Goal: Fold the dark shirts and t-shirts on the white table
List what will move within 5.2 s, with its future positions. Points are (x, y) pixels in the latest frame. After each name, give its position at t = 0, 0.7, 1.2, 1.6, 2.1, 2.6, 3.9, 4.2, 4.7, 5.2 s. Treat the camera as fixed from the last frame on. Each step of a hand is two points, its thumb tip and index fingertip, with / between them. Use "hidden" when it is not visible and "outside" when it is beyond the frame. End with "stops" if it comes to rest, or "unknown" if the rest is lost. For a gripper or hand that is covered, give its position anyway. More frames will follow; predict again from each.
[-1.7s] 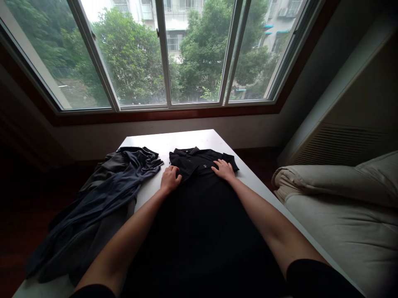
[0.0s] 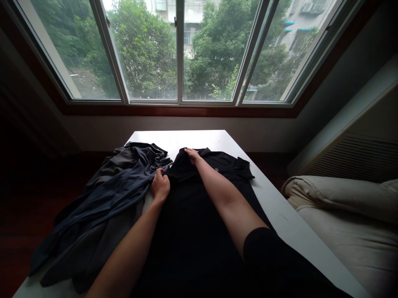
left hand: (163, 177)/(164, 170) (164, 179)/(170, 174) (164, 179)/(168, 177) (166, 178)/(167, 177) (164, 177)/(164, 175) (160, 183)/(163, 175) (159, 180)/(161, 175) (162, 175)/(166, 174) (170, 181)/(170, 180) (172, 180)/(174, 180)
right hand: (183, 149)/(182, 149) (177, 156)/(173, 151) (183, 161)/(185, 156) (184, 167)/(181, 160) (180, 164)/(178, 161) (181, 175)/(180, 166) (178, 171)/(178, 173) (182, 166)/(180, 167) (179, 158)/(175, 154) (175, 156)/(170, 154)

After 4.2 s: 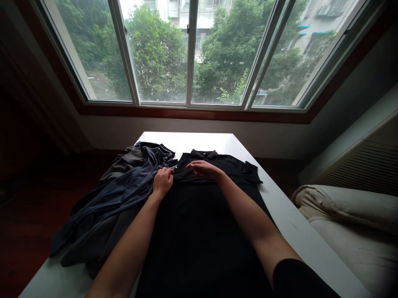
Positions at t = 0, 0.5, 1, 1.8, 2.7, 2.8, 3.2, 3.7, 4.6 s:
left hand: (170, 174)/(174, 173) (177, 180)/(177, 180) (179, 180)/(181, 179) (172, 174)/(173, 173) (170, 176)/(168, 177) (170, 177)/(169, 179) (170, 178)/(169, 179) (169, 176)/(167, 173) (191, 182)/(187, 173)
right hand: (190, 166)/(187, 167) (186, 159)/(183, 154) (182, 156)/(177, 154) (182, 160)/(180, 158) (177, 167)/(176, 166) (175, 170)/(174, 167) (174, 165)/(177, 158) (176, 163)/(179, 156) (251, 173)/(257, 173)

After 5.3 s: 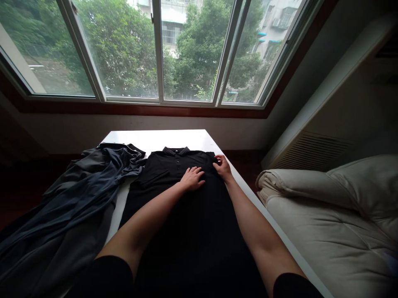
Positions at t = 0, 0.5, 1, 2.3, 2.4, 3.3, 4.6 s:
left hand: (204, 182)/(205, 174) (192, 164)/(193, 160) (195, 171)/(196, 172) (197, 182)/(198, 175) (197, 182)/(198, 175) (198, 182)/(196, 171) (177, 177)/(178, 168)
right hand: (214, 163)/(215, 158) (203, 170)/(200, 165) (209, 167)/(209, 168) (195, 160)/(195, 154) (195, 160)/(196, 155) (192, 158)/(196, 153) unknown

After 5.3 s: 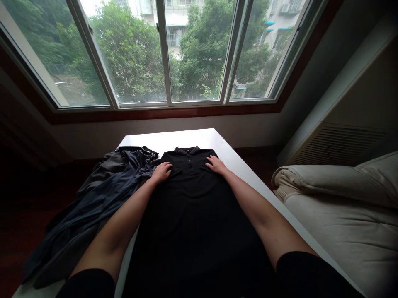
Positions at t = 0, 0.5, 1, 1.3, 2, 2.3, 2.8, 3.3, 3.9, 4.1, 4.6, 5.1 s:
black polo shirt: (192, 207) (191, 205) (192, 201) (191, 200) (193, 203) (192, 205) (194, 215) (194, 215) (193, 219) (193, 219) (194, 221) (193, 223)
left hand: (170, 171)/(172, 166) (172, 169)/(170, 162) (174, 163)/(172, 158) (172, 159)/(167, 155) (172, 171)/(172, 164) (168, 174)/(170, 169) (148, 229)/(159, 216) (115, 281)/(137, 268) (119, 277)/(146, 272) (110, 285)/(143, 279) outside/(140, 292) outside
right hand: (206, 164)/(207, 157) (205, 164)/(207, 157) (206, 157)/(207, 154) (203, 157)/(207, 152) (206, 165)/(207, 158) (217, 167)/(213, 164) (261, 233)/(250, 215) (270, 263)/(255, 254) (277, 274)/(262, 261) (282, 282)/(271, 275) (294, 296)/(283, 290) (290, 273)/(283, 272)

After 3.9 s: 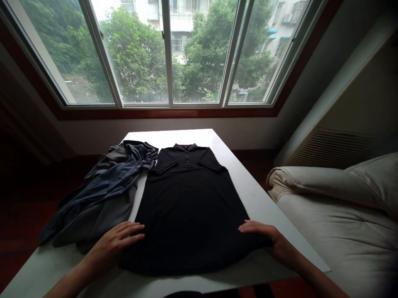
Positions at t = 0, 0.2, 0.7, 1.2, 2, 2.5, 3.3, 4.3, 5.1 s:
left hand: (123, 239)/(145, 237) (116, 244)/(143, 242) (111, 260)/(140, 250) (134, 267)/(128, 276) (253, 245)/(263, 233) (251, 242)/(253, 239) (211, 228)/(220, 217) (206, 225)/(217, 227) (194, 214)/(204, 221)
right hand: (253, 240)/(242, 232) (255, 244)/(248, 242) (262, 252)/(256, 251) (262, 238)/(259, 241) (225, 164)/(226, 167) (219, 156)/(219, 156) (205, 152)/(209, 146) (208, 145)/(205, 144) (217, 140)/(219, 141)

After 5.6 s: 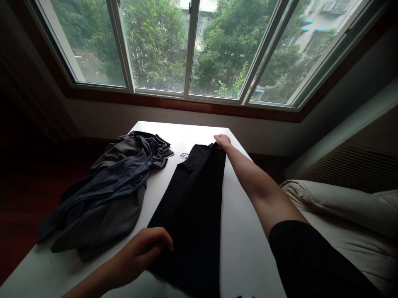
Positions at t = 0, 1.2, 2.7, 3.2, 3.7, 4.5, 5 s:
black polo shirt: (194, 205) (184, 209) (188, 201) (191, 197) (194, 198) (192, 209) (192, 209)
left hand: (164, 243)/(170, 252) (143, 245)/(152, 222) (207, 280)/(224, 262) (204, 235)/(211, 214) (201, 247)/(210, 218) (176, 219)/(178, 199) (174, 237)/(185, 218)
right hand: (213, 135)/(213, 140) (190, 146)/(193, 140) (206, 150)/(207, 146) (202, 151)/(205, 148) (194, 165)/(194, 157) (213, 203)/(210, 188) (216, 276)/(202, 257)

